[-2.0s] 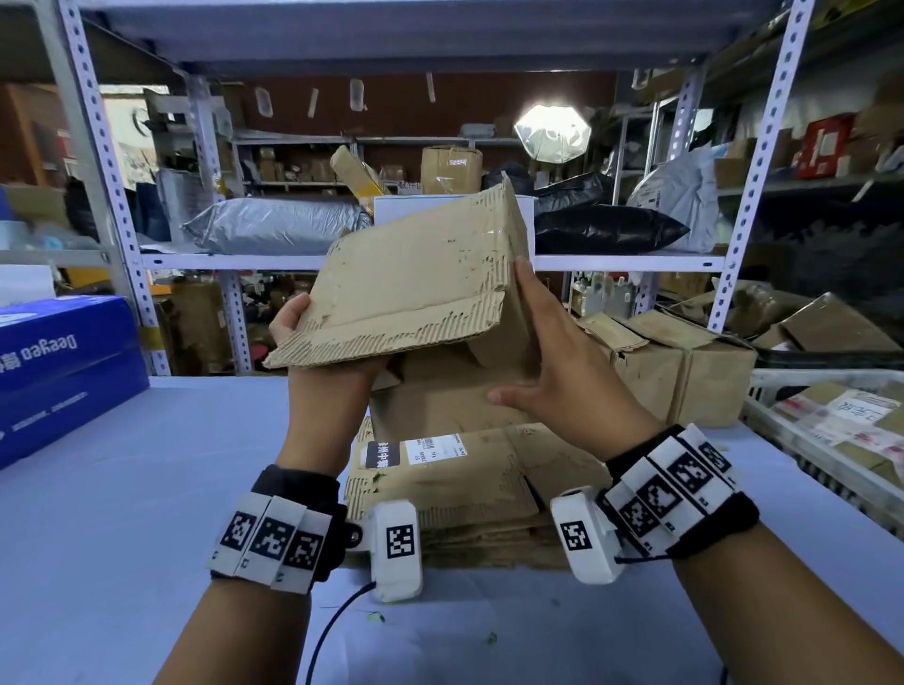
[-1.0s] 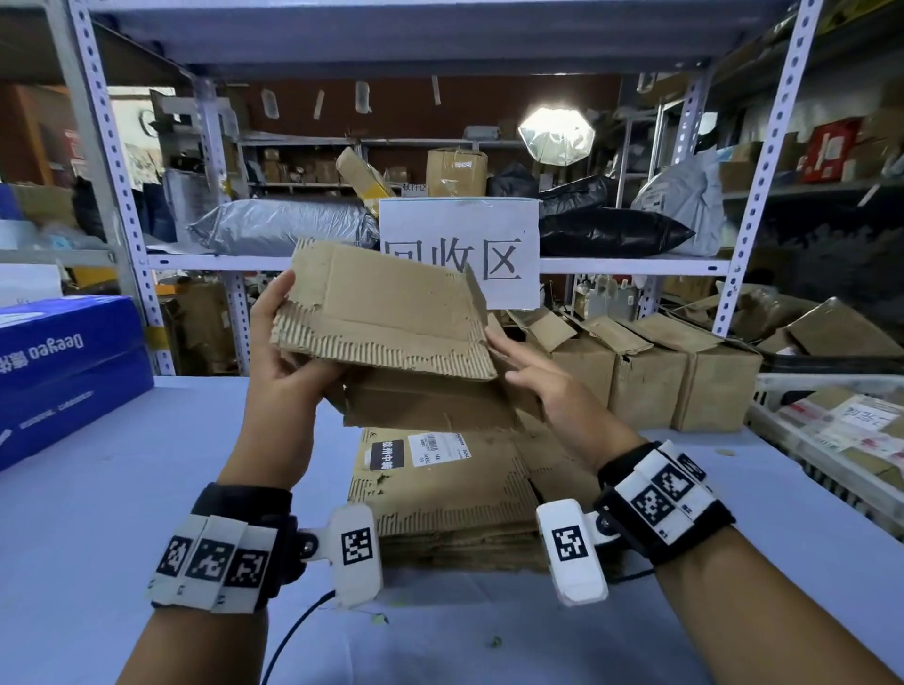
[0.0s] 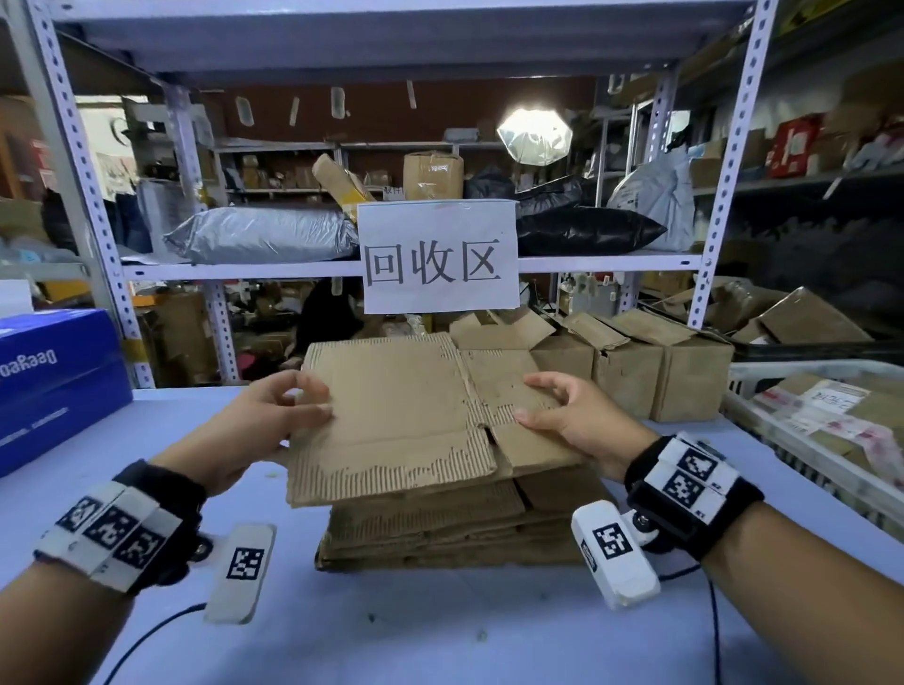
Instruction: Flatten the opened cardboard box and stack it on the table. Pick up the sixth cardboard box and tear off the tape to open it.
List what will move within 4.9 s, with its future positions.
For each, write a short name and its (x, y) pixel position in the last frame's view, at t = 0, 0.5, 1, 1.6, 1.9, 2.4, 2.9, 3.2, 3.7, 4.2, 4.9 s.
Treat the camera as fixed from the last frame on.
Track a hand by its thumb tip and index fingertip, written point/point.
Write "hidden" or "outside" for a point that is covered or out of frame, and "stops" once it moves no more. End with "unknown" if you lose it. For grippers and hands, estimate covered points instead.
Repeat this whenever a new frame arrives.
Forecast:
brown cardboard box: (431, 412) (456, 465) (457, 466) stops
brown cardboard box: (490, 336) (490, 336) (490, 336) (490, 336) (485, 345) (484, 339) (464, 311) (467, 298) (456, 282) (428, 359) (414, 363)
left hand: (327, 408)/(322, 405) (372, 468)/(365, 446) (382, 478)/(378, 445) (453, 339)/(443, 338) (500, 337)/(480, 329) (460, 337)/(456, 337) (428, 278)/(436, 275) (436, 225)/(435, 246) (373, 239)/(375, 242) (412, 386)/(386, 349) (408, 368)/(354, 308)
right hand: (511, 414)/(521, 378) (532, 471)/(543, 431) (534, 474)/(539, 436) (518, 336)/(515, 335) (495, 336)/(515, 346) (513, 330)/(526, 340) (506, 296)/(504, 304) (514, 279)/(512, 283) (537, 277)/(522, 288) (494, 361)/(517, 316) (468, 416)/(546, 285)

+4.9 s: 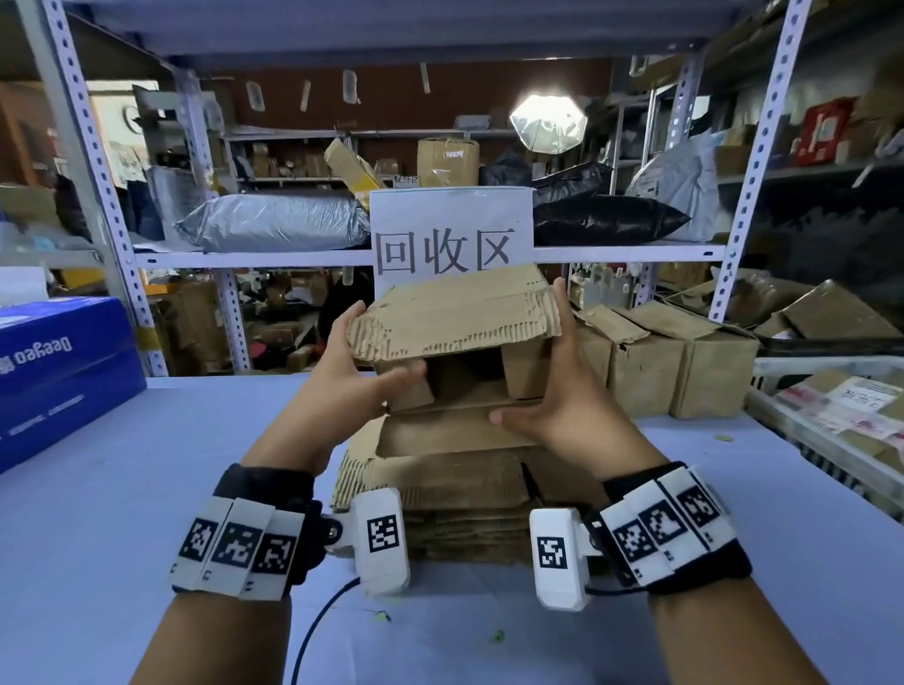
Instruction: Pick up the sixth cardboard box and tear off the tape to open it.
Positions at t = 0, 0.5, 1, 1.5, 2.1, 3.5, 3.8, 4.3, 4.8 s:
brown cardboard box: (455, 360) (433, 352) (450, 355) (477, 364) (479, 372) (490, 316) (452, 358) (468, 387) (469, 376)
left hand: (426, 361)/(369, 299) (389, 328)/(368, 320) (402, 362)/(376, 305) (424, 372)/(391, 307) (381, 336)/(375, 290) (390, 328)/(407, 333) (404, 348)/(400, 338) (445, 373)/(437, 363) (443, 360)/(433, 350)
right hand: (486, 411)/(571, 276) (475, 419)/(533, 278) (489, 394)/(550, 288) (532, 376)/(571, 307) (613, 310)/(574, 300) (559, 378)/(556, 341) (582, 359)/(584, 335) (492, 380)/(548, 337) (499, 368)/(564, 321)

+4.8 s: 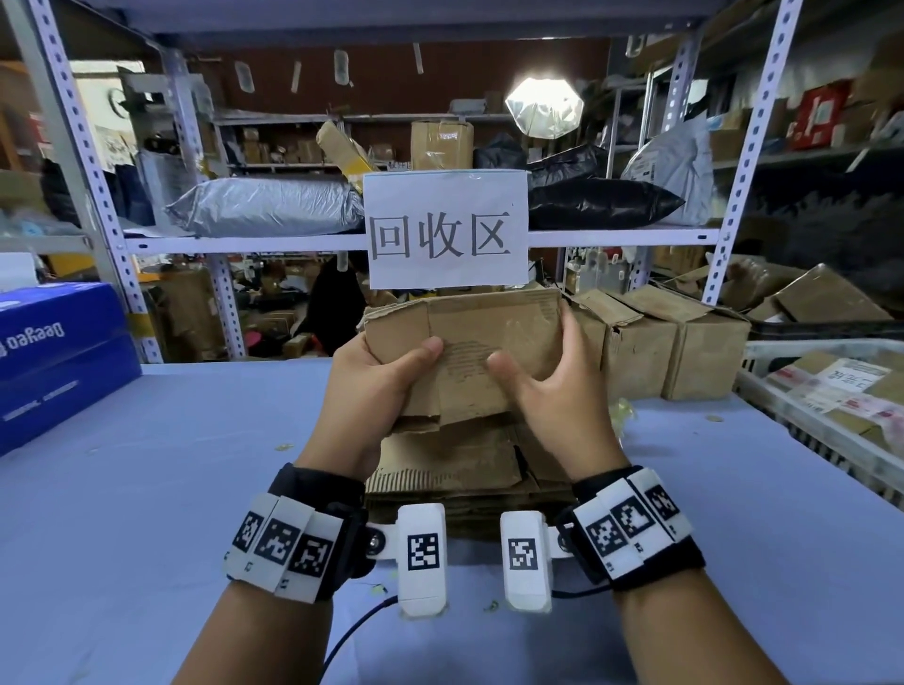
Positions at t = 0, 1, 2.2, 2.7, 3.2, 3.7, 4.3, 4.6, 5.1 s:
brown cardboard box: (463, 356) (471, 359) (488, 375) (481, 372) (476, 366) (471, 368) (478, 366) stops
left hand: (437, 339)/(427, 329) (443, 344)/(433, 334) (454, 360)/(450, 349) (445, 356)/(441, 343) (441, 352)/(435, 338) (433, 350)/(425, 340) (447, 349)/(437, 340) (442, 347)/(430, 337) (450, 349)/(438, 341)
right hand: (493, 347)/(558, 301) (527, 332)/(566, 297) (559, 341)/(577, 330) (566, 342)/(572, 314) (547, 351)/(567, 304) (538, 352)/(560, 304) (500, 371)/(570, 299) (559, 338)/(578, 302) (519, 357)/(574, 303)

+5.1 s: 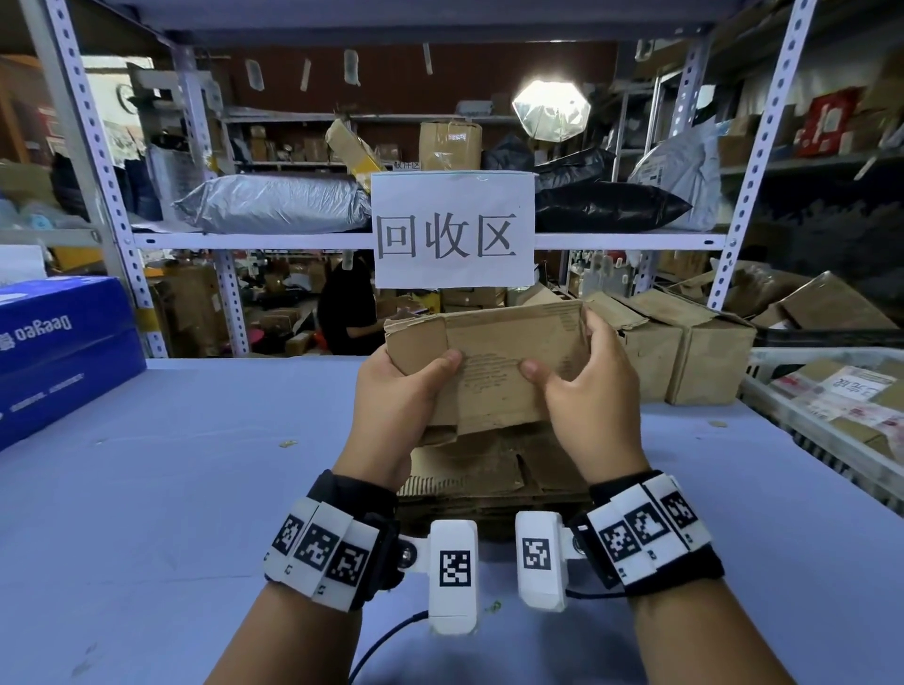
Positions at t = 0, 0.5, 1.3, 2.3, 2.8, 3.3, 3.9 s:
brown cardboard box: (487, 367) (489, 362) (454, 364) (491, 342) (507, 346) (500, 348) (499, 351)
strip of clear tape: hidden hidden hidden (524, 334) (552, 338) (536, 341) (539, 338)
left hand: (457, 349)/(445, 341) (461, 345)/(449, 337) (395, 337)/(387, 332) (501, 416)/(449, 272) (533, 415)/(477, 286) (521, 416)/(464, 289) (514, 421)/(462, 292)
right hand: (525, 359)/(581, 306) (522, 361)/(581, 297) (564, 340)/(545, 333) (557, 320)/(556, 288) (583, 311)/(562, 333) (546, 349)/(550, 346) (539, 346)/(543, 350)

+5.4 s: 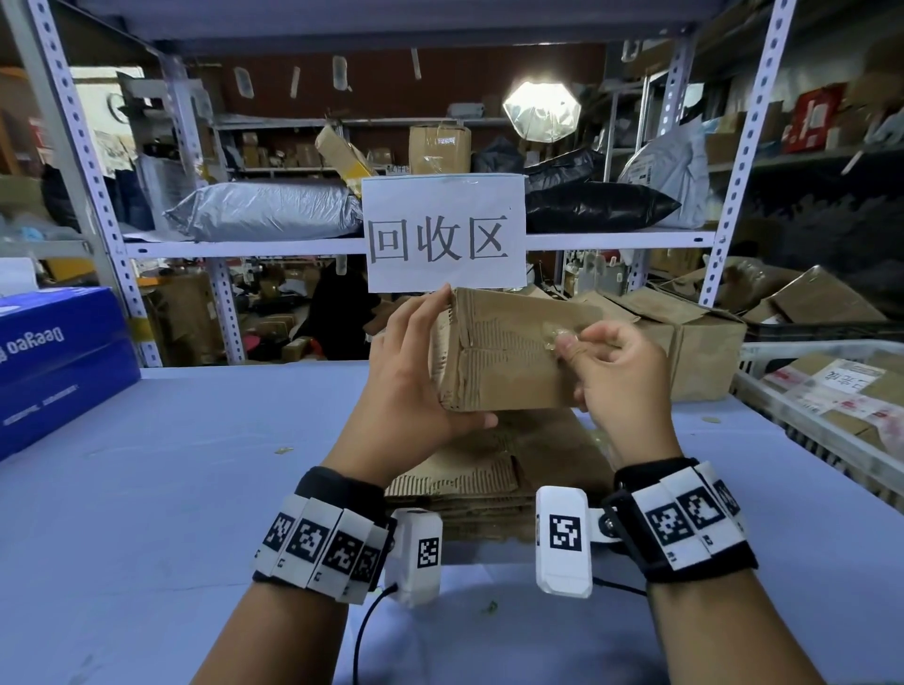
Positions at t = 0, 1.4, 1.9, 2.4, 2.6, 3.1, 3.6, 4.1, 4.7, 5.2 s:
brown cardboard box: (497, 350) (509, 353) (504, 352) (500, 348) (492, 345) (501, 352) (499, 350) (496, 355) (473, 339) (447, 349)
strip of clear tape: (557, 342) (568, 361) (568, 357) (569, 350) (558, 346) (574, 346) (580, 342) (588, 345) hidden hidden
left hand: (492, 422)/(443, 288) (486, 423)/(442, 290) (477, 420)/(436, 289) (476, 419)/(432, 288) (468, 413)/(421, 290) (472, 421)/(429, 296) (473, 418)/(429, 294) (462, 424)/(424, 300) (419, 391)/(387, 278) (454, 400)/(459, 281)
right hand: (560, 329)/(585, 329) (581, 344)/(568, 361) (568, 344)/(565, 360) (579, 335)/(575, 359) (554, 359)/(563, 348) (582, 343)/(577, 373) (603, 335)/(591, 339) (584, 338)/(579, 345) (595, 330)/(570, 348) (550, 327)/(531, 331)

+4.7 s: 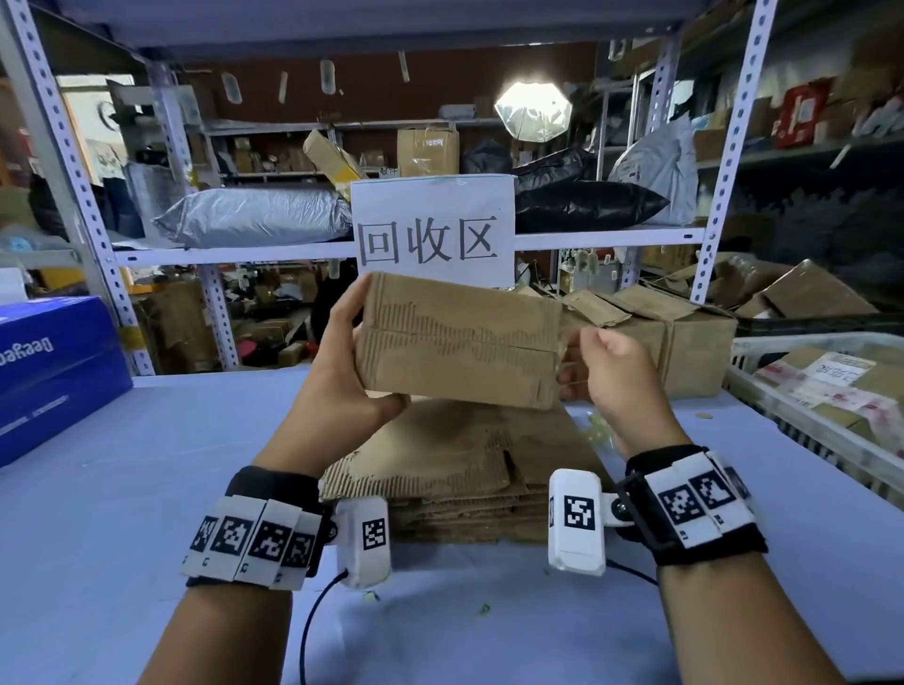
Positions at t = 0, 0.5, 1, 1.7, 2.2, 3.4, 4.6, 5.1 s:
brown cardboard box: (460, 340) (435, 351) (437, 350) (451, 350) (449, 347) (426, 349) (405, 293) (463, 286)
strip of clear tape: hidden hidden (556, 339) (601, 395) hidden hidden hidden hidden
left hand: (408, 394)/(372, 281) (443, 402)/(445, 283) (451, 413)/(439, 292) (483, 401)/(466, 289) (473, 401)/(463, 286) (339, 360)/(325, 316) (378, 334)/(330, 284) (397, 335)/(376, 264)
right hand: (583, 328)/(558, 347) (538, 327)/(519, 331) (539, 328)/(531, 350) (601, 388)/(606, 392) (601, 383)/(605, 389) (488, 324)/(515, 277) (455, 379)/(498, 238) (517, 294)/(532, 259)

